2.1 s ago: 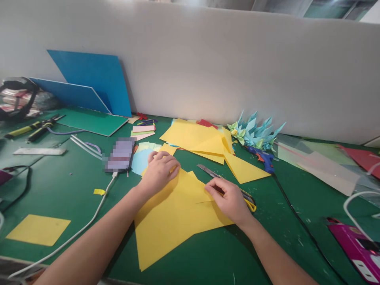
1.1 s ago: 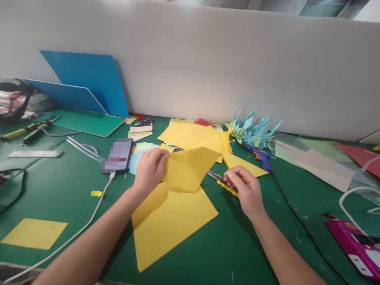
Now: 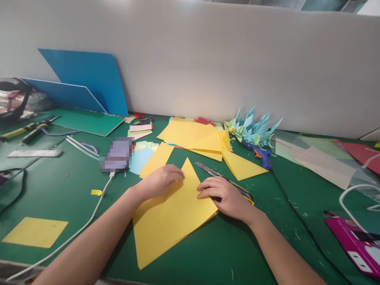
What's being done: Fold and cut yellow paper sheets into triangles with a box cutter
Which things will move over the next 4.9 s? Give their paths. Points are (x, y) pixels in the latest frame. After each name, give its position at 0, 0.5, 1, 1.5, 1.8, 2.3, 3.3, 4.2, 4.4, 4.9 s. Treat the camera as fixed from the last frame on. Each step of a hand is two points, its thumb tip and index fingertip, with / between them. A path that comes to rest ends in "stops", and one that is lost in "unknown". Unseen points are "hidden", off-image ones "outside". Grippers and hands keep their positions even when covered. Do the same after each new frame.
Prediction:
yellow paper sheet with triangular fold: (181, 199) (185, 191) (185, 189) (186, 188) (187, 188) (187, 188) (188, 187) (188, 183) stops
left hand: (176, 178)/(183, 186) (182, 189)/(185, 190) (181, 188)/(185, 179) (177, 186)/(187, 191) (183, 192)/(187, 190) (181, 192)/(186, 190) (180, 186)/(188, 192) (180, 186)/(186, 194) (180, 186)/(184, 196) (179, 187)/(187, 194)
right hand: (208, 195)/(196, 200) (201, 192)/(203, 200) (198, 186)/(209, 193) (198, 187)/(200, 181) (202, 188)/(200, 182) (206, 190)/(200, 197) (208, 195)/(198, 198) (185, 208)/(174, 207) (180, 209)/(169, 208) (175, 211)/(161, 209)

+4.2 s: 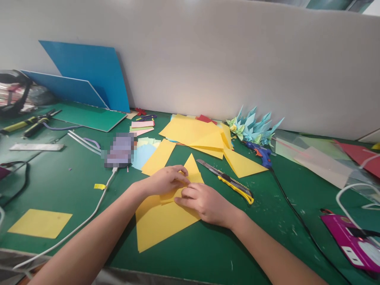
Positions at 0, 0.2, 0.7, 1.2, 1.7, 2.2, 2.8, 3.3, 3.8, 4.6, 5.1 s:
left hand: (182, 182)/(187, 190) (182, 181)/(185, 191) (180, 183)/(188, 190) (182, 182)/(188, 191) (182, 181)/(188, 191) (181, 184)/(190, 190) (183, 183)/(189, 191) (182, 183)/(190, 189) (185, 194)/(190, 188) stops
right hand: (187, 203)/(175, 202) (182, 203)/(171, 203) (176, 205)/(163, 204) (182, 203)/(166, 201) (183, 204)/(166, 202) (181, 207)/(164, 203) (181, 208)/(163, 204) (186, 209)/(171, 201) (216, 201)/(197, 194) (215, 200)/(195, 190) (201, 206)/(185, 197)

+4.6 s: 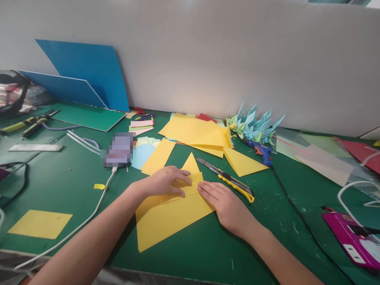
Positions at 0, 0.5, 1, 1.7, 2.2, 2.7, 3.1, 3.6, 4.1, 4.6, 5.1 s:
yellow and black box cutter: (230, 180) (230, 180) (230, 180) (231, 184) (235, 188) (234, 186) (234, 186) (232, 187) (231, 188) (226, 189) (225, 191)
left hand: (184, 196)/(191, 185) (184, 196)/(190, 186) (184, 196)/(190, 186) (184, 196)/(192, 186) (185, 198)/(192, 185) (186, 194)/(193, 184) (183, 185)/(192, 184) (184, 185)/(192, 184) (184, 185)/(192, 183) (184, 185)/(192, 184) (182, 177)/(193, 183)
right hand: (215, 199)/(195, 189) (201, 206)/(185, 196) (227, 193)/(211, 189) (229, 185)/(214, 179) (224, 188)/(212, 185) (224, 186)/(210, 182) (227, 187)/(210, 184) (225, 188)/(208, 185) (224, 189)/(207, 187) (217, 190)/(201, 187) (217, 192)/(201, 189)

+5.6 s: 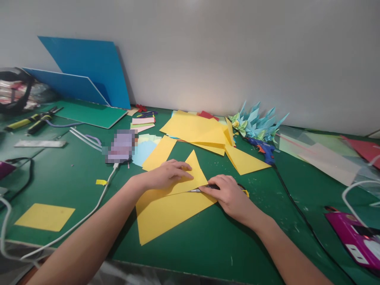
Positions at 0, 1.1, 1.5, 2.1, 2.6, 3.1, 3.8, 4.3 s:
yellow paper sheet with triangular fold: (189, 179) (188, 176) (189, 177) (187, 177) (186, 175) (191, 178) (191, 178) (202, 157)
yellow and black box cutter: (218, 189) (206, 190) (203, 190) (199, 192) (216, 179) (227, 179) (231, 181) (234, 183)
left hand: (183, 175)/(192, 179) (183, 175)/(192, 180) (182, 175)/(191, 180) (182, 174)/(192, 180) (184, 175)/(191, 176) (189, 194)/(192, 161) (186, 190)/(197, 163) (163, 152)/(162, 141)
right hand: (211, 190)/(198, 189) (200, 191)/(186, 190) (196, 191)/(183, 190) (194, 195)/(181, 192) (217, 183)/(202, 175) (217, 176)/(213, 170) (207, 171)/(192, 161) (223, 161)/(220, 162)

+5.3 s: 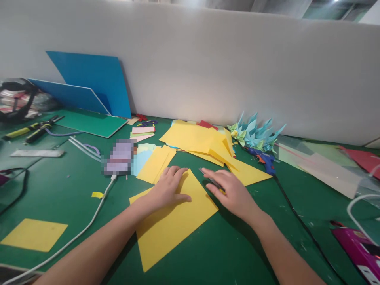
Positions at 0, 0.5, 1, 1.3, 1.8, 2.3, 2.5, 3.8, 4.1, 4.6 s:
yellow paper sheet: (172, 219) (175, 216) (194, 199) (195, 206) (192, 210) (200, 214) (201, 214) (201, 211) (201, 212) (195, 212)
left hand: (190, 198)/(189, 171) (189, 192)/(185, 163) (184, 171)/(174, 162) (186, 168)/(179, 169) (189, 176)/(178, 167) (196, 184)/(186, 171) (196, 186)/(187, 173) (196, 192)/(188, 178) (195, 191)/(192, 187) (187, 186)/(191, 183)
right hand: (209, 183)/(200, 171) (203, 192)/(199, 170) (218, 176)/(224, 165) (206, 188)/(197, 190) (194, 206)/(189, 191) (196, 196)/(194, 191) (196, 192)/(194, 187) (196, 188)/(194, 181) (195, 189)/(193, 182) (203, 184)/(204, 167)

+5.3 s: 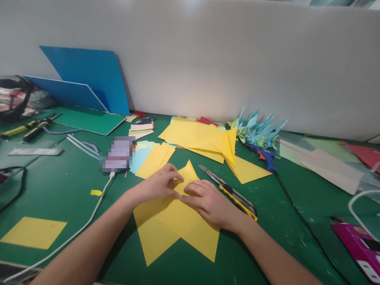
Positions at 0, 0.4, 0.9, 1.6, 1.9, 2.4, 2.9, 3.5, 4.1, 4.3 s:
left hand: (179, 195)/(184, 184) (171, 207)/(186, 181) (171, 206)/(185, 180) (171, 207)/(185, 181) (173, 207)/(186, 182) (179, 199)/(186, 182) (183, 186)/(186, 183) (181, 196)/(190, 181) (183, 190)/(191, 178) (184, 187)/(191, 179)
right hand: (190, 201)/(179, 200) (190, 202)/(178, 200) (189, 203)/(178, 200) (189, 202)/(178, 201) (189, 203)/(178, 200) (189, 202)/(177, 200) (189, 202)/(173, 199) (190, 204)/(176, 206) (197, 191)/(187, 191) (198, 185)/(188, 182)

